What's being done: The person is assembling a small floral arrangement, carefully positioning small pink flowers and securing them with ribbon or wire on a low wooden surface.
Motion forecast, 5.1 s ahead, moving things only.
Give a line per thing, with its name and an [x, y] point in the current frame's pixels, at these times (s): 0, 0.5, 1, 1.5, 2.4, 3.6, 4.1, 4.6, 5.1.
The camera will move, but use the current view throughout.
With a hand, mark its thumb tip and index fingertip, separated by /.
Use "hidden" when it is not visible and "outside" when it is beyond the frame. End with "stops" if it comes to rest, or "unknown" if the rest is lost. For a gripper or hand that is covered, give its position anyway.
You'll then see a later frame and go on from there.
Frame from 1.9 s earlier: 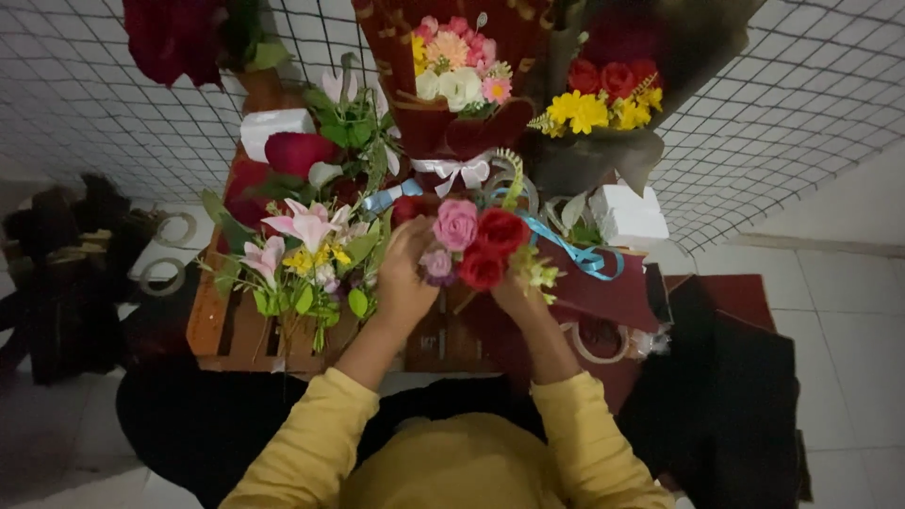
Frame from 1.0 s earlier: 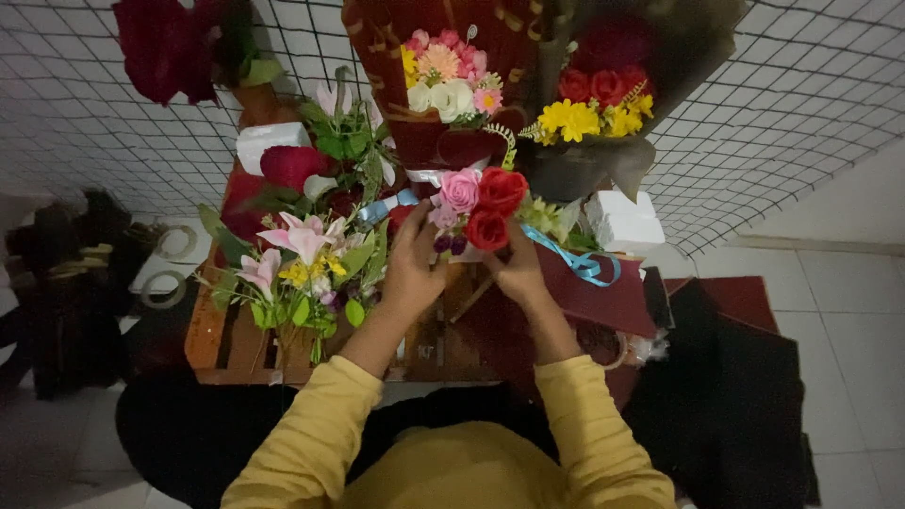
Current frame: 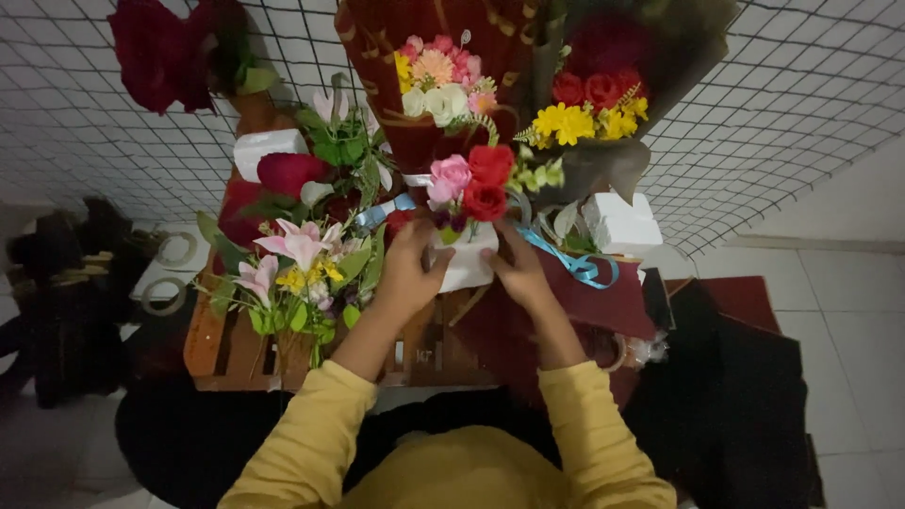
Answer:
red and pink rose arrangement in white foam block: [470, 213] [473, 215] [470, 216] [470, 216] [470, 216] [470, 216] [474, 213] [479, 248] [475, 197]
small purple and pink flower sprig: [321, 298] [321, 298] [321, 298] [321, 298] [335, 302] [448, 295] stops
left hand: [453, 242]/[444, 225] [443, 257]/[435, 222] [350, 329]/[363, 320] [298, 325]/[305, 308] [275, 307]/[281, 288] [423, 286]/[429, 276] [441, 294]/[442, 283] stops
right hand: [477, 246]/[490, 218] [482, 257]/[502, 211] [423, 310]/[419, 302] [340, 325]/[337, 301] [342, 312]/[346, 302] [462, 303]/[463, 292] [482, 267]/[500, 232] [460, 254]/[486, 240] [483, 232]/[501, 199]

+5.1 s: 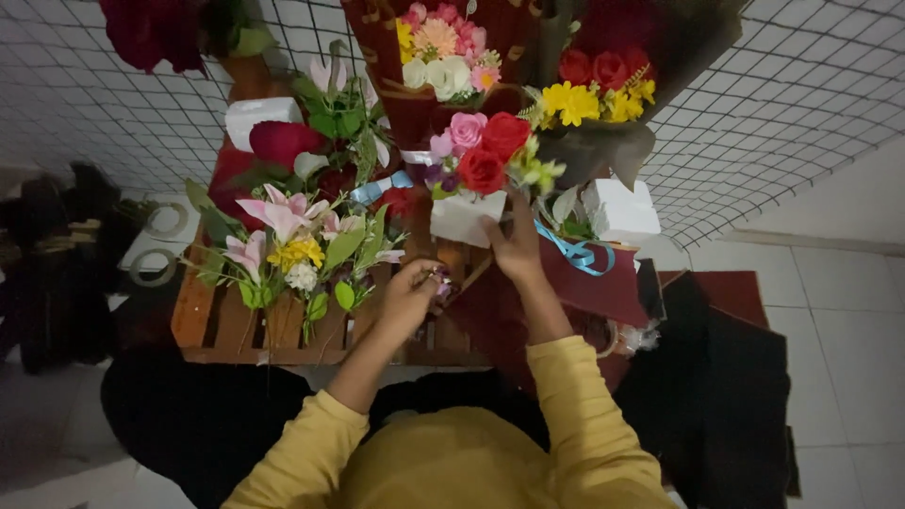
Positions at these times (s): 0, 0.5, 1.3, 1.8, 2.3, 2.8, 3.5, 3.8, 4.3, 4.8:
left hand: [434, 279]/[442, 269] [435, 282]/[441, 271] [418, 272]/[430, 258] [428, 279]/[424, 252] [413, 278]/[414, 255] [428, 283]/[412, 255] [420, 282]/[416, 272] [426, 285]/[423, 273] stops
right hand: [481, 214]/[501, 180] [498, 223]/[516, 182] [433, 265]/[437, 254] [450, 272]/[442, 262] [449, 275]/[440, 267] [451, 269]/[449, 267] [462, 270]/[452, 278] [435, 282]/[445, 273] [444, 276]/[440, 279] [441, 278]/[437, 279]

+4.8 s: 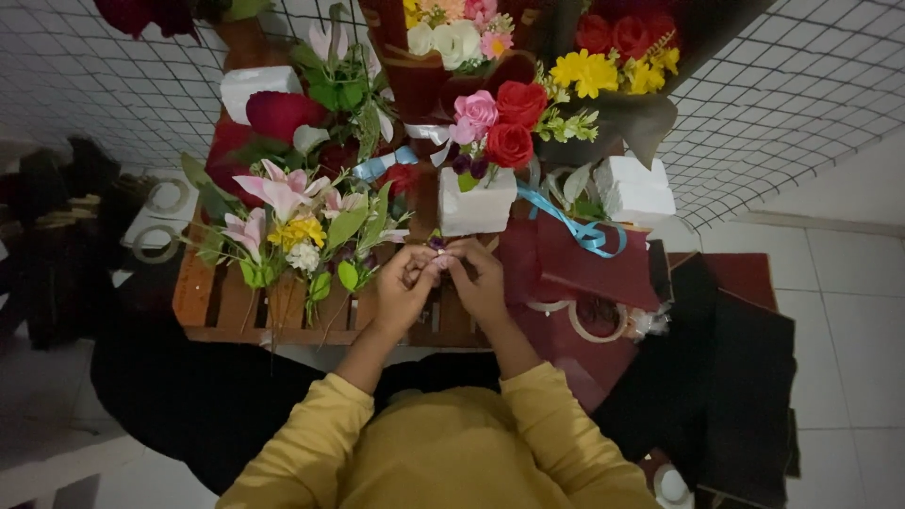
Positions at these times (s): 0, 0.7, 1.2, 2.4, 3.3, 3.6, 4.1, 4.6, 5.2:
left hand: [431, 265]/[433, 253] [437, 264]/[432, 253] [424, 262]/[430, 251] [429, 265]/[426, 242] [427, 265]/[427, 243] [428, 267]/[427, 244] [433, 262]/[424, 238] stops

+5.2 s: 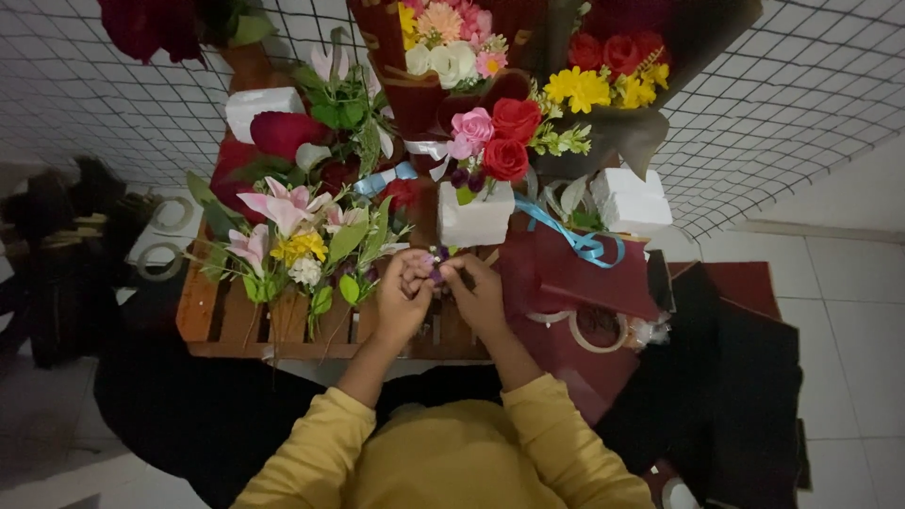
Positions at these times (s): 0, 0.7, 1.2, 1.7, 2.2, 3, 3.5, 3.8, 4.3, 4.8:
right hand: [443, 263]/[441, 271] [438, 273]/[439, 266] [436, 281]/[434, 276] [448, 267]/[443, 260] [453, 266]/[443, 263] [448, 270]/[440, 264] stops

